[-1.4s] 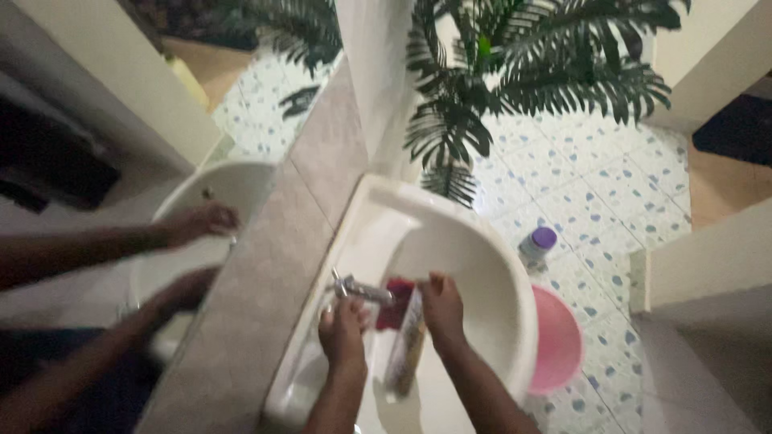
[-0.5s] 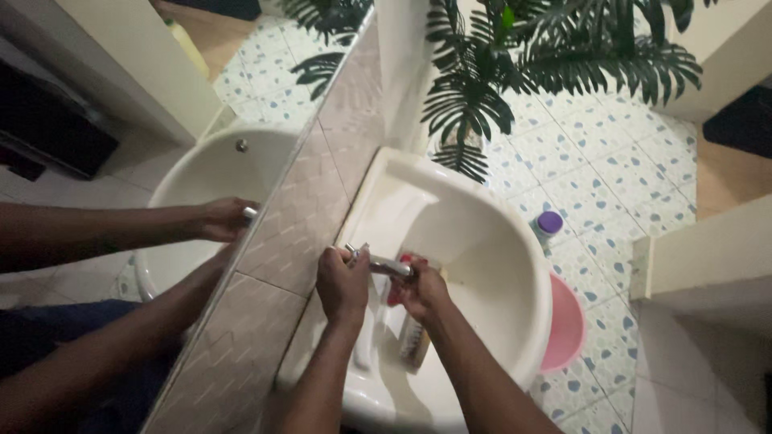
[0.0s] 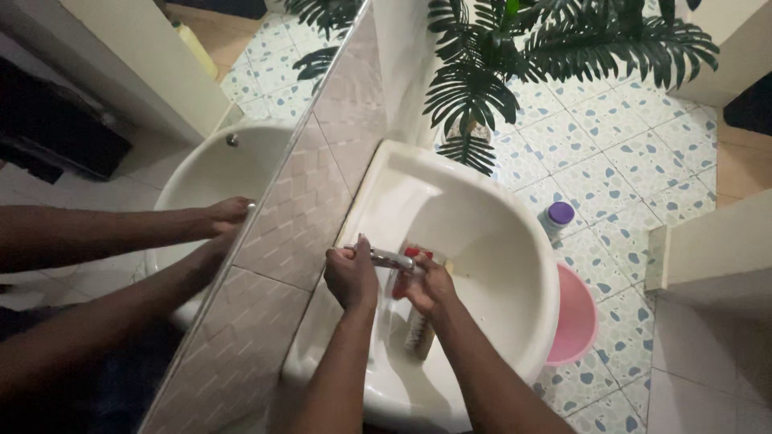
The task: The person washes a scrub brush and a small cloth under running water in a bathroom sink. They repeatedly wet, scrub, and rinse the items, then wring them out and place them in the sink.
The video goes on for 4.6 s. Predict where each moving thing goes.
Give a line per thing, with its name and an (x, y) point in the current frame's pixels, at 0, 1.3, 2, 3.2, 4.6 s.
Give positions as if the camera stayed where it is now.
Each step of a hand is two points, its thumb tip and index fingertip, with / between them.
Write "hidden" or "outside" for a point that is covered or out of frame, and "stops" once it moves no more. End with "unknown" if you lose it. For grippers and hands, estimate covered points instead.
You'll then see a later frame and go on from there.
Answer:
wooden scrub brush: (420, 323) hidden (461, 308) (435, 300) (447, 289)
left hand: (362, 235)/(353, 258) (465, 257)/(482, 253) (460, 300)/(439, 298) (380, 235)/(368, 257) (435, 272)/(443, 278)
right hand: (417, 255)/(413, 252) (482, 255)/(461, 264) (458, 290)/(482, 279) (444, 266)/(426, 276) (459, 266)/(453, 279)

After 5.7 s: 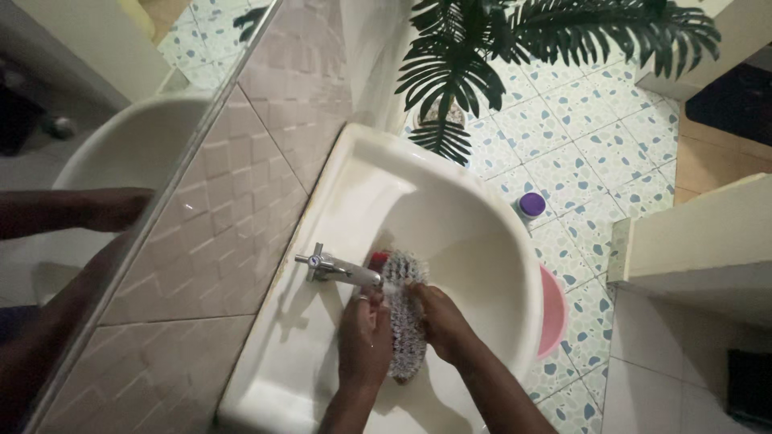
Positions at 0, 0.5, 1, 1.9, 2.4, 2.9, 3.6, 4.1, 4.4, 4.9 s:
wooden scrub brush: (404, 316) (407, 324) (400, 317) (406, 303) (405, 297) (390, 318) (410, 335) (393, 223) (391, 238) (390, 280)
small red cloth: (376, 265) (376, 265) (376, 265) (434, 283) (433, 276) (430, 266) stops
left hand: (382, 302)/(379, 297) (391, 299)/(388, 296) (381, 305)/(381, 290) (386, 291)/(387, 286) (388, 287)/(392, 283) (358, 298)/(344, 301) (329, 263)/(313, 262) (312, 265)/(301, 258) (324, 279)/(293, 257) (367, 306)/(351, 294)
right hand: (415, 283)/(403, 293) (420, 289)/(406, 299) (407, 270)/(404, 253) (421, 276)/(418, 282) (426, 269)/(429, 265) (408, 278)/(390, 286) (414, 310)/(391, 282) (388, 259)/(388, 207) (397, 269)/(386, 228) (405, 298)/(392, 259)

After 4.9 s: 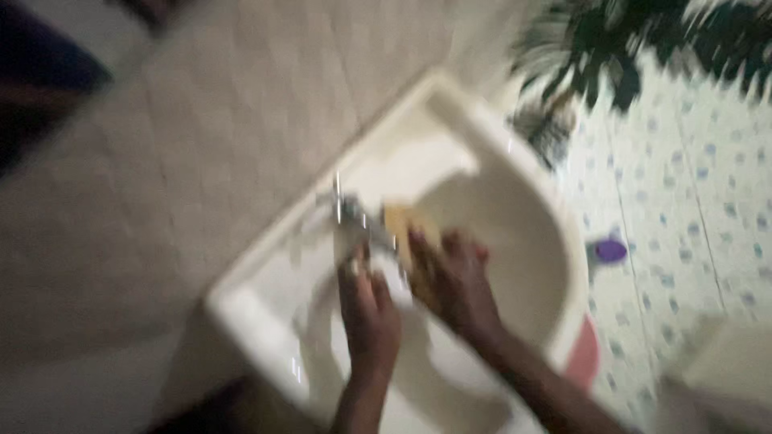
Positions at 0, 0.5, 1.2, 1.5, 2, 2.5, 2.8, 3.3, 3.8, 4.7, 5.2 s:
wooden scrub brush: (414, 251) (455, 212) (376, 301) (329, 241) (418, 310) (425, 306) (425, 303) (419, 306) (332, 345) (398, 298) (405, 318)
left hand: (378, 266)/(368, 247) (380, 293)/(368, 280) (351, 274)/(348, 282) (308, 230)/(303, 241) (347, 201)/(327, 192) (347, 182)/(323, 198) (339, 180)/(328, 203) (356, 186)/(319, 196) (344, 204)/(330, 191) (346, 232)/(299, 193) (399, 313)/(368, 283)
right hand: (421, 278)/(425, 230) (420, 246)/(446, 213) (379, 344)/(375, 281) (337, 291)/(331, 239) (432, 289)/(402, 291) (440, 280)/(407, 277) (439, 278)/(406, 277) (434, 279)/(400, 281) (344, 315)/(364, 305) (383, 320)/(401, 290) (389, 317)/(393, 280)

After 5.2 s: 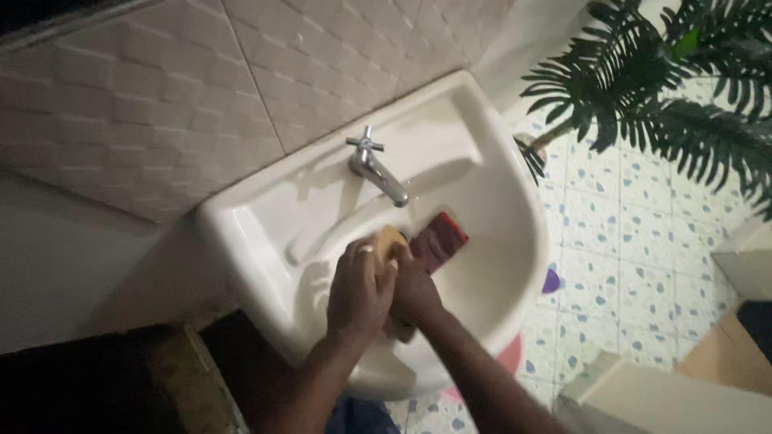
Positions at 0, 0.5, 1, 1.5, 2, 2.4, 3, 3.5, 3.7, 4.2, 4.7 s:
wooden scrub brush: (392, 275) (397, 274) (396, 268) (400, 268) (404, 276) (393, 261) (418, 258) (396, 282) (407, 272) (399, 269) (392, 263)
small red cloth: (437, 242) (446, 242) (458, 241) (461, 188) (463, 133) stops
left hand: (394, 263)/(374, 230) (408, 288)/(379, 253) (404, 284)/(380, 237) (406, 269)/(377, 221) (404, 226)/(387, 215) (409, 187)/(376, 177) (376, 168)/(362, 141) (385, 156)/(366, 136) (387, 147)/(362, 135) (385, 133)/(356, 140) (387, 131)/(359, 139)
right hand: (373, 273)/(385, 243) (419, 284)/(431, 285) (454, 224)/(458, 251) (447, 192)/(468, 190) (452, 205)/(460, 200) (368, 286)/(419, 254) (429, 249)/(439, 241) (386, 266)/(402, 239) (418, 265)/(399, 258) (419, 259)/(384, 248) (414, 250)/(385, 242)

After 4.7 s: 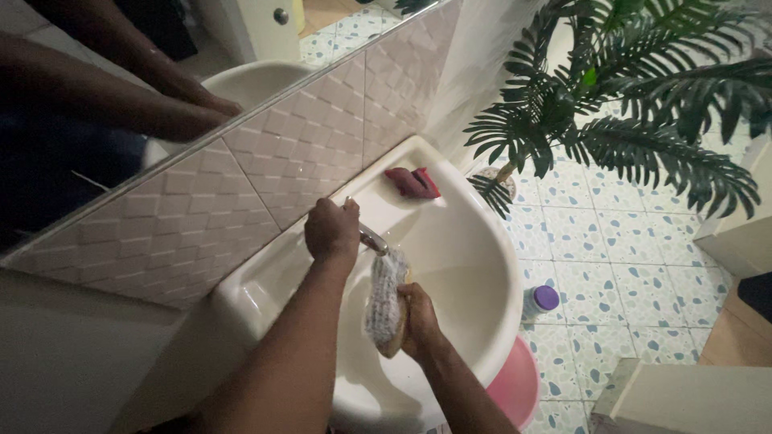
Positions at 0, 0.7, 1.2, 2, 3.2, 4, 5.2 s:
wooden scrub brush: (387, 303) (359, 309) (369, 291) (362, 313) (376, 287) (370, 304) (401, 258)
left hand: (352, 202)/(333, 214) (351, 215)/(337, 197) (352, 216)/(343, 205) (354, 220)/(346, 210) (350, 231)/(342, 221) (350, 223)/(341, 214) (351, 228)/(339, 220)
right hand: (401, 286)/(376, 287) (357, 280)/(370, 261) (373, 283)/(383, 271) (369, 287)/(381, 275) (366, 292)/(393, 267) (373, 282)/(393, 264) (381, 258)/(385, 248)

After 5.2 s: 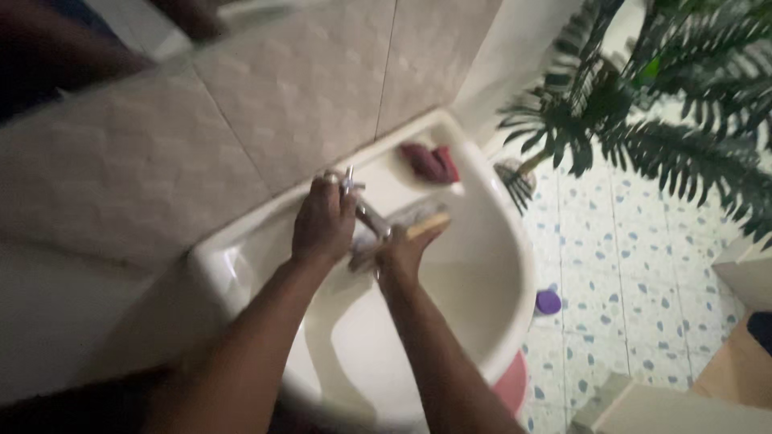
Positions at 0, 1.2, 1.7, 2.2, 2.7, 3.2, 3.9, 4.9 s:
wooden scrub brush: (404, 236) (383, 251) (340, 318) (409, 259) (403, 275) (382, 317) (401, 270) (388, 299)
left hand: (353, 192)/(341, 180) (359, 190)/(352, 178) (358, 200)/(351, 189) (357, 194)/(346, 179) (361, 191)/(350, 184) (356, 186)/(345, 173) (357, 181)/(346, 169) (356, 186)/(341, 163)
right hand: (382, 233)/(388, 222) (378, 240)/(424, 236) (393, 230)/(415, 228) (389, 247)/(414, 236) (396, 283)/(400, 244) (369, 323)/(370, 280) (378, 278)/(393, 240) (362, 297)/(372, 257)

